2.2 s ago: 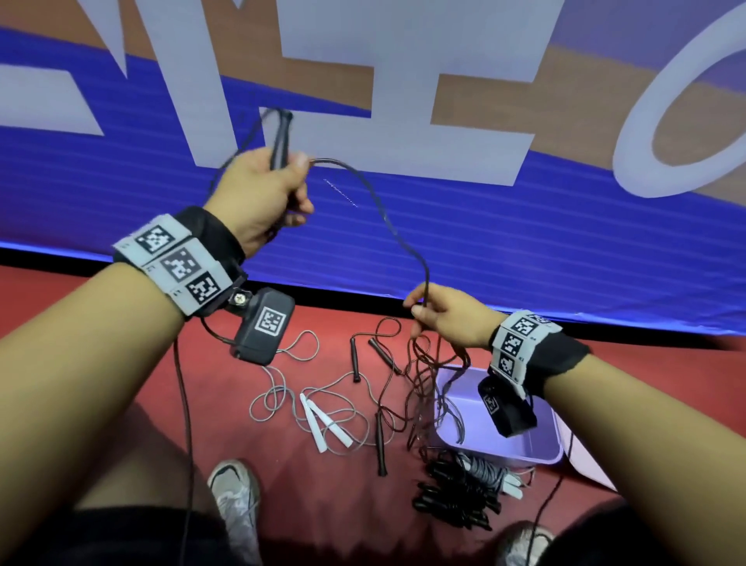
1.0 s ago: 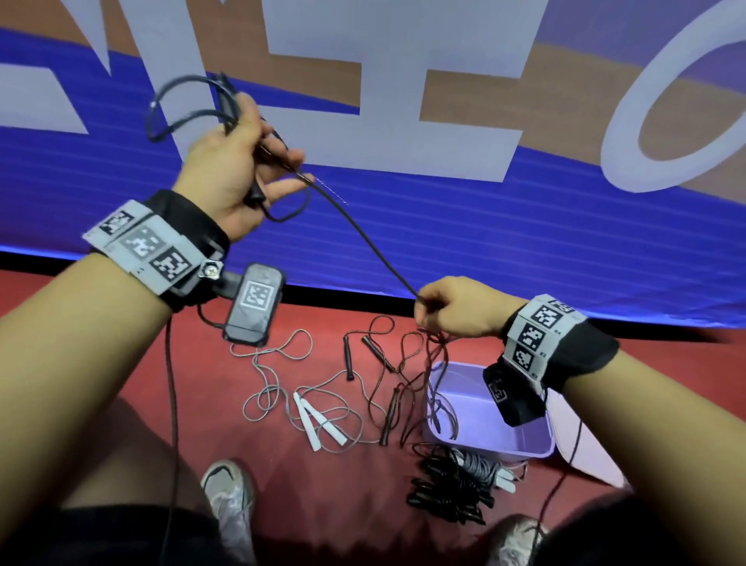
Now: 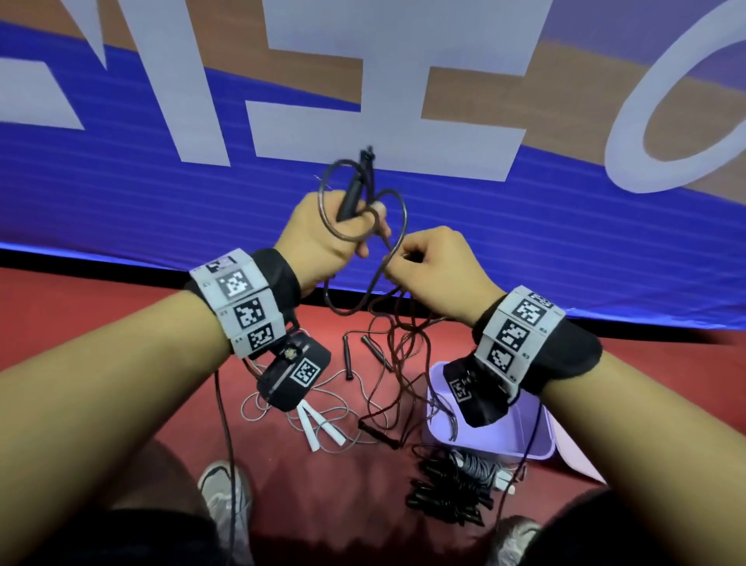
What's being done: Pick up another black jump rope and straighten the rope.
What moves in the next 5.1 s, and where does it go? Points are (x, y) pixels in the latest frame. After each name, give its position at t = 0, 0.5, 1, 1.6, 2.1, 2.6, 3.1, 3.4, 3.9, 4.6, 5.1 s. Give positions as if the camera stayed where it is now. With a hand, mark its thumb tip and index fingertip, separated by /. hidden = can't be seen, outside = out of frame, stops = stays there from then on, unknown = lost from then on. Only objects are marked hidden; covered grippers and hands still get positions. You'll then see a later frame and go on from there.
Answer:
black jump rope: (385, 259) (366, 223) (351, 294) (371, 242) (324, 215) (364, 269) (346, 209) (318, 184) (402, 273) (342, 209) (385, 270)
left hand: (381, 207)/(377, 235) (299, 129)/(319, 155) (315, 209)/(294, 216) (380, 234)/(360, 258) (239, 158)/(243, 168) (381, 214)/(379, 243) (344, 184)/(332, 197) (264, 127)/(265, 150) (419, 247)/(393, 269) (343, 190)/(342, 194) (389, 250)/(379, 265)
right hand: (387, 259)/(402, 278) (419, 327)/(432, 324) (424, 263)/(433, 277) (398, 266)/(408, 273) (472, 300)/(476, 314) (410, 266)/(400, 276) (436, 282)/(443, 290) (447, 294)/(459, 306) (419, 262)/(433, 280) (407, 288)/(428, 284) (419, 260)/(423, 260)

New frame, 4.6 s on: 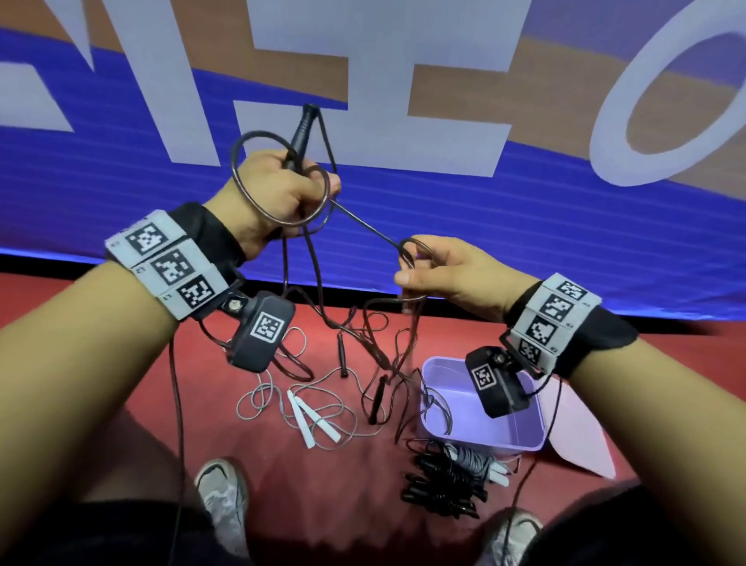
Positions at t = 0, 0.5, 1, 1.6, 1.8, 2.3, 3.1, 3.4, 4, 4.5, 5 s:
black jump rope: (326, 204) (371, 263) (368, 245) (341, 222) (347, 232) (363, 235) (357, 249) (367, 261) (389, 262) (380, 265) (371, 263)
left hand: (328, 185)/(326, 189) (374, 244)/(365, 259) (366, 219)/(351, 237) (302, 182)/(291, 198) (335, 212)/(326, 215) (344, 169)/(343, 194) (371, 215)/(337, 235) (363, 240)/(374, 246) (399, 268)/(367, 279) (383, 279)/(352, 283) (375, 281)/(373, 281)
right hand: (393, 281)/(413, 276) (405, 254)/(407, 253) (427, 238)/(420, 235) (437, 258)/(442, 261) (447, 243)/(454, 234) (417, 277)/(398, 277) (401, 232)/(398, 252) (424, 208)/(411, 231) (462, 171)/(447, 192) (391, 249)/(384, 261) (435, 177)/(433, 187)

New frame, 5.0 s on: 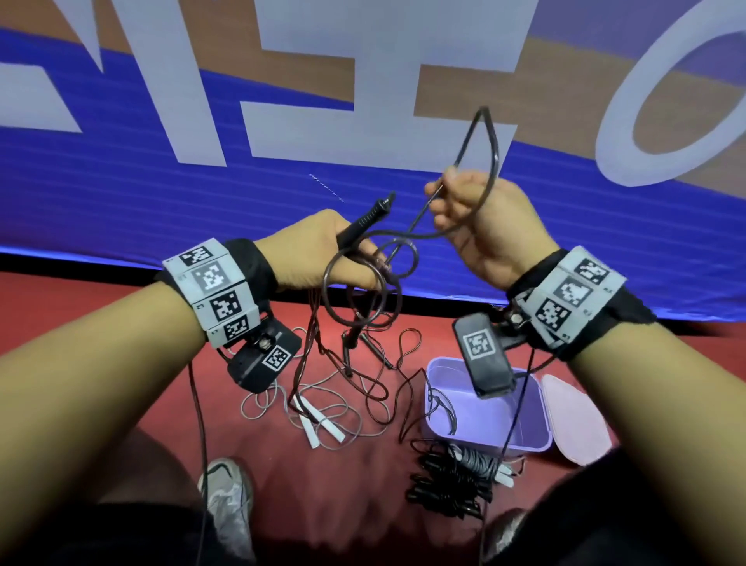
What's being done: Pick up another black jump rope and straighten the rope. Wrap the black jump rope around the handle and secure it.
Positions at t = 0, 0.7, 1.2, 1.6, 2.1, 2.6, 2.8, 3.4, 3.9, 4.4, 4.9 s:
black jump rope: (379, 263) (382, 256) (386, 258) (391, 251) (334, 270) (376, 305) (395, 297) (400, 260) (398, 236) (403, 199) (402, 220)
left hand: (383, 280)/(381, 280) (401, 252)/(392, 257) (413, 277)/(400, 271) (396, 267)/(370, 280) (326, 296)/(336, 263) (302, 228)/(303, 238) (358, 236)/(366, 255) (419, 267)/(417, 279) (401, 256)/(403, 273) (386, 209)/(378, 223) (380, 223)/(372, 243)
right hand: (443, 177)/(441, 186) (420, 197)/(411, 208) (434, 192)/(426, 198) (450, 185)/(450, 179) (516, 181)/(502, 175) (474, 214)/(458, 212) (429, 217)/(411, 199) (448, 187)/(442, 175) (407, 224)/(393, 219) (433, 152)/(440, 190) (427, 199)/(428, 201)

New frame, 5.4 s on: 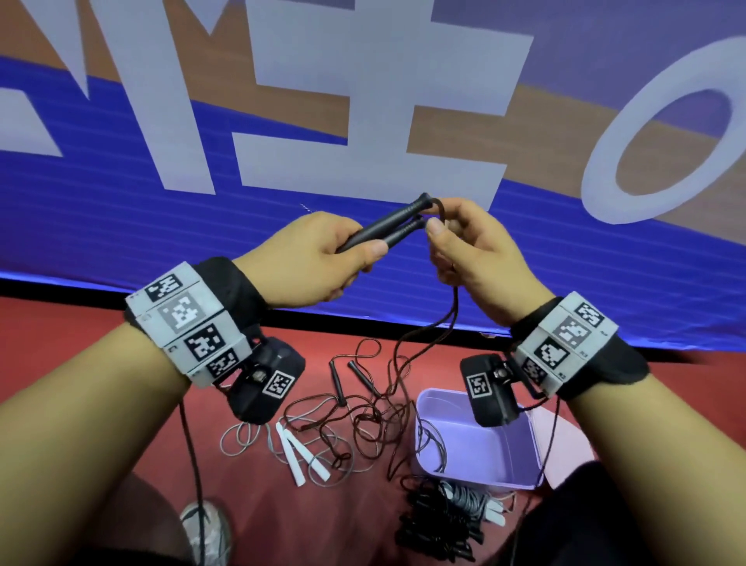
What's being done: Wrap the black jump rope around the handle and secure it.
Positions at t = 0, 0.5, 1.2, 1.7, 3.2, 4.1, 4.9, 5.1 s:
black jump rope: (396, 228) (349, 196) (381, 217) (389, 222) (395, 243) (401, 312) (399, 248) (406, 275)
left hand: (381, 243)/(365, 268) (337, 197)/(342, 231) (367, 223)/(385, 240) (377, 225)/(391, 235) (389, 236)/(367, 252) (381, 329)/(363, 322) (391, 244)/(374, 243) (397, 275)/(385, 267)
right hand: (430, 222)/(422, 217) (410, 233)/(390, 223) (397, 261)/(382, 237) (400, 260)/(383, 240) (390, 298)/(409, 318) (413, 281)/(408, 285) (395, 288)/(386, 315) (389, 319)/(413, 352)

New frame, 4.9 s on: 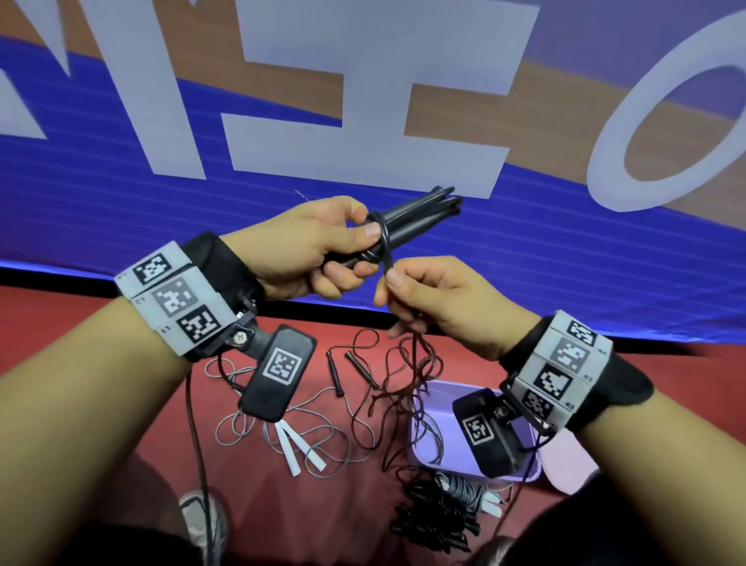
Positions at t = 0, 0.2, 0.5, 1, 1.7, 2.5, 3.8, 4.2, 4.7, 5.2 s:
black jump rope: (390, 233) (397, 262) (393, 334) (386, 338) (372, 230) (389, 333) (395, 407) (356, 288) (375, 242) (382, 382)
left hand: (382, 229)/(364, 227) (388, 261)/(375, 253) (373, 336)/(367, 315) (369, 344)/(356, 331) (365, 238)/(350, 220) (373, 335)/(360, 320) (373, 401)/(370, 388) (342, 290)/(327, 281) (351, 240)/(340, 243) (367, 386)/(359, 378)
right hand: (386, 275)/(376, 305) (379, 309)/(406, 344) (397, 338)/(390, 336) (376, 308)/(394, 306) (402, 293)/(387, 304) (403, 298)/(403, 303) (405, 307)/(414, 318) (397, 309)/(425, 322) (393, 308)/(393, 332) (382, 331)/(402, 337)

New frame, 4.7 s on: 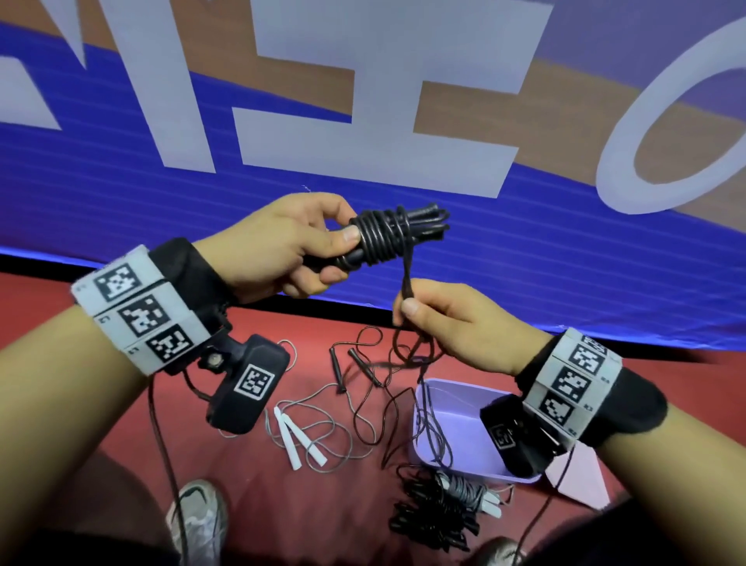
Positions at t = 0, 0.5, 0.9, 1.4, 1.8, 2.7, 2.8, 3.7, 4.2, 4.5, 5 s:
black jump rope: (382, 236) (386, 375) (364, 304) (367, 237) (392, 245) (356, 251) (359, 232) (403, 349) (376, 325) (375, 240) (388, 239)
left hand: (359, 232)/(348, 236) (372, 378)/(363, 371) (342, 303)/(330, 303) (346, 240)/(343, 255) (363, 247)/(376, 263) (337, 256)/(325, 264) (342, 240)/(333, 248) (376, 343)/(371, 365) (360, 324)/(340, 328) (357, 247)/(352, 249) (377, 238)/(381, 254)
right hand: (399, 302)/(398, 326) (387, 325)/(407, 332) (395, 302)/(411, 305) (391, 327)/(405, 308) (380, 315)/(379, 322) (386, 290)/(395, 292) (391, 286)/(393, 285) (394, 337)/(399, 347) (392, 306)/(408, 306) (377, 283)/(388, 273) (384, 278)/(399, 282)

